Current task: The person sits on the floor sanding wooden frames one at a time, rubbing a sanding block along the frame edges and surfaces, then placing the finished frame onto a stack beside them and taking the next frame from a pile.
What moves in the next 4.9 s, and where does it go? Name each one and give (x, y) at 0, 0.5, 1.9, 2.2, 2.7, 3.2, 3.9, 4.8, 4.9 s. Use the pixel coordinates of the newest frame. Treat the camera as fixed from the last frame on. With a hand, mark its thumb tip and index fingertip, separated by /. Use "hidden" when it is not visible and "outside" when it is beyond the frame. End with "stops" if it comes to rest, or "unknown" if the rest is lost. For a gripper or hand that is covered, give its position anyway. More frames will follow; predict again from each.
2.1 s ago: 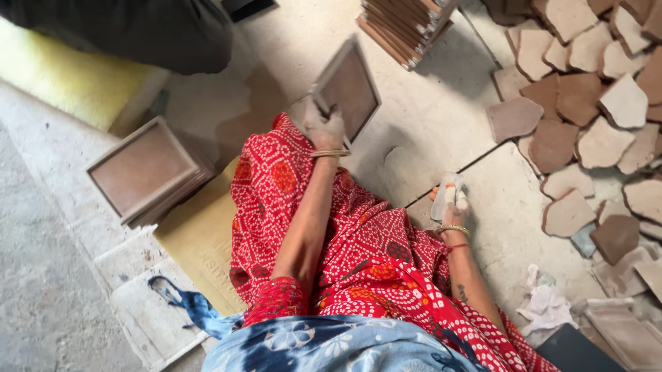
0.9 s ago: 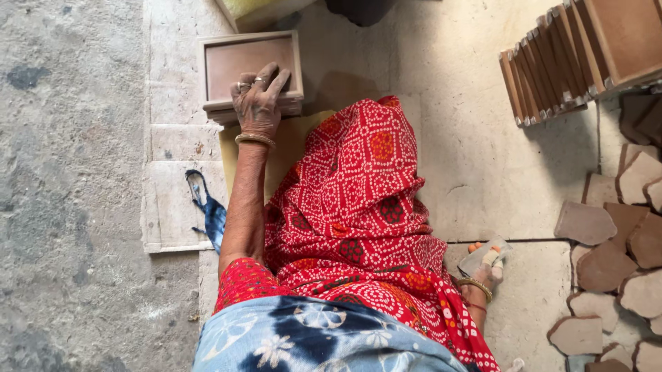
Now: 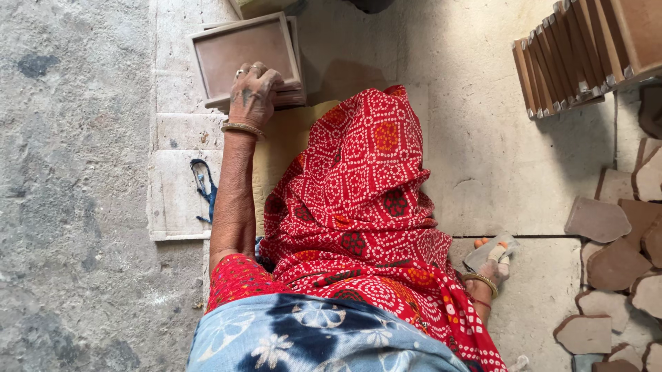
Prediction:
brown rectangular frame with pale rim: (246, 60) (254, 60) (272, 87) stops
brown rectangular frame with white corners: (643, 31) hidden (565, 64) (510, 177) (493, 210) (486, 215) stops
small grey sanding block: (488, 251) (477, 257) (460, 254) (463, 257) (521, 245) (506, 213) (503, 221) (506, 222) (500, 207)
left hand: (268, 87)/(275, 82) (278, 85)/(278, 74) (546, 52)/(564, 46) (498, 147)/(511, 139) (487, 184)/(496, 178) (488, 213)/(497, 201) stops
right hand: (494, 255)/(480, 254) (486, 254)/(473, 253) (471, 249)/(464, 245) (473, 252)/(468, 247) (513, 252)/(518, 242) (498, 235)/(521, 213) (489, 233)/(518, 213) (492, 236)/(518, 214) (490, 231)/(514, 207)

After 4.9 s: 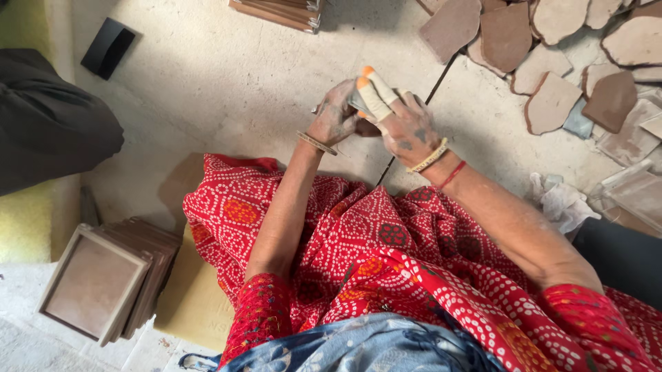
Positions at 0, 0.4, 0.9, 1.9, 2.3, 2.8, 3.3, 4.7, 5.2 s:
brown rectangular frame with white corners: (368, 116) (368, 109) (372, 106) (386, 92) (384, 88) (383, 75) (382, 74) (379, 100) (372, 110)
small grey sanding block: (363, 100) (384, 109) (416, 94) (366, 117) (368, 115) (375, 105) (375, 104) (389, 53) (379, 60)
left hand: (371, 110)/(366, 95) (368, 102)/(358, 95) (366, 98)/(357, 91) (390, 124)/(372, 97) (390, 122)/(370, 98) (388, 103)/(377, 81) (393, 113)/(381, 93) (376, 134)/(374, 92) (372, 135)/(368, 97)
right hand: (381, 122)/(368, 90) (391, 123)/(379, 96) (430, 121)/(415, 100) (393, 141)/(379, 110) (388, 146)/(383, 120) (395, 148)/(389, 107) (402, 129)/(397, 112) (401, 102)/(398, 90) (394, 106)/(393, 95)

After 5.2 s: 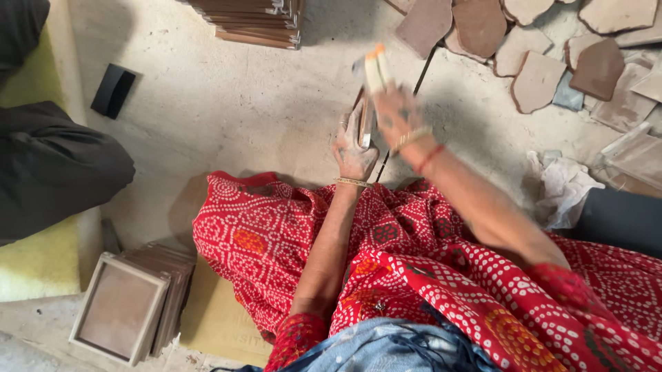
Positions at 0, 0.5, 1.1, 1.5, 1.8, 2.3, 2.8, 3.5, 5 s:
brown rectangular frame with white corners: (364, 116) (360, 108) (369, 114) (363, 111) (344, 124) (347, 127) (344, 130) (339, 130) (350, 126)
small grey sanding block: (365, 68) (369, 69) (368, 62) (383, 109) (427, 91) (352, 105) (340, 102) (344, 120) (395, 119)
left hand: (368, 139)/(359, 104) (364, 141)/(357, 100) (376, 151)/(363, 107) (363, 143)/(357, 110) (321, 129)/(319, 112) (338, 107)/(345, 101) (351, 99)/(345, 90) (333, 106)/(343, 101) (333, 118)/(333, 107)
right hand: (385, 110)/(383, 99) (387, 102)/(383, 89) (390, 100)/(388, 88) (386, 126)/(381, 110) (418, 100)/(414, 86) (363, 129)/(357, 94) (364, 130)/(358, 109) (360, 140)/(348, 107) (406, 143)/(408, 125)

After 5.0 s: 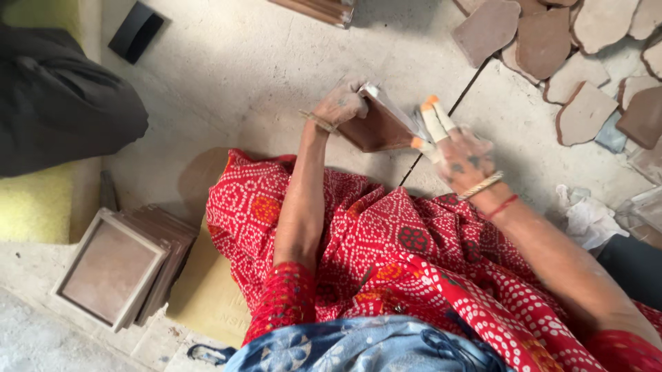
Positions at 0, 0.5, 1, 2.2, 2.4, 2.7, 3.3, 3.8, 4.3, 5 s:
brown rectangular frame with white corners: (376, 122) (366, 129) (362, 131) (368, 125) (374, 123) (364, 129) (386, 94) (398, 108) (397, 105) (373, 113)
small grey sanding block: (425, 124) (368, 102) (353, 103) (393, 110) (406, 117) (358, 101) (445, 101) (418, 79) (397, 88) (404, 94)
left hand: (361, 110)/(363, 98) (366, 105)/(363, 98) (374, 105)/(370, 95) (354, 109)/(366, 100) (369, 106)/(376, 93) (361, 98)/(368, 96) (366, 102)/(374, 92) (386, 118)/(392, 106) (383, 117)/(390, 104) (352, 126)/(356, 100)
right hand: (432, 151)/(437, 133) (381, 130)/(370, 102) (374, 131)/(361, 95) (389, 129)/(386, 99) (400, 130)/(399, 100) (376, 124)/(362, 102) (448, 134)/(444, 117) (432, 121)/(432, 107) (427, 126)/(424, 109) (413, 118)/(406, 101)

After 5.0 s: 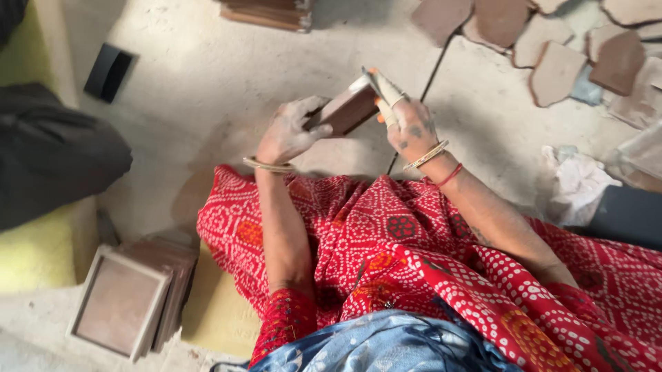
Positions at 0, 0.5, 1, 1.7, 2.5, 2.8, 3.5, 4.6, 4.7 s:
brown rectangular frame with white corners: (346, 109) (335, 118) (336, 121) (336, 122) (330, 122) (330, 124) (342, 91) (360, 93) (365, 96)
small grey sanding block: (373, 85) (359, 98) (354, 120) (342, 111) (335, 106) (322, 91) (338, 83) (363, 83) (335, 111)
left hand: (329, 125)/(328, 99) (318, 113)/(328, 101) (316, 112)/(332, 103) (323, 102)/(329, 99) (322, 105)/(326, 101) (332, 98)/(330, 91) (321, 90)/(328, 81) (342, 111)/(346, 105) (339, 119)/(342, 118)
right hand: (386, 106)/(376, 92) (374, 131)/(371, 107) (367, 142)/(345, 124) (345, 129)/(333, 100) (336, 125)/(326, 94) (327, 117)/(317, 86) (352, 108)/(334, 85) (375, 113)/(370, 95) (356, 120)/(346, 106)

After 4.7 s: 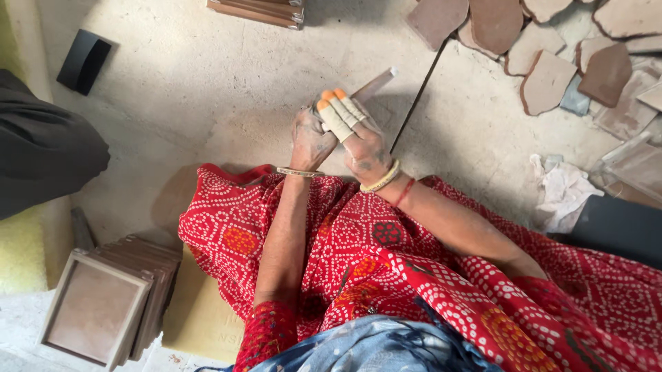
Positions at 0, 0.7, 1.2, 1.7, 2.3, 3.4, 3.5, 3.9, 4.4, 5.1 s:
brown rectangular frame with white corners: (360, 96) (363, 100) (361, 102) (363, 105) (368, 107) (345, 94) (342, 106) (329, 107) stops
small grey sanding block: (329, 112) (380, 52) (376, 122) (386, 61) (392, 64) (399, 73) (393, 92) (350, 114) (332, 107) (333, 101)
left hand: (333, 119)/(335, 118) (350, 134)/(353, 103) (349, 134)/(351, 105) (353, 137)/(356, 107) (361, 137)/(362, 110) (314, 104)/(320, 89) (311, 106)/(316, 90) (313, 99)/(319, 90) (326, 87)/(327, 95) (334, 92)/(328, 94)
right hand: (350, 122)/(341, 107) (388, 95)/(386, 84) (378, 116)/(375, 103) (398, 99)/(398, 87) (407, 93)/(402, 85) (414, 110)/(410, 96) (412, 121)/(403, 104) (368, 134)/(342, 115) (340, 131)/(323, 109) (340, 124)/(322, 102)

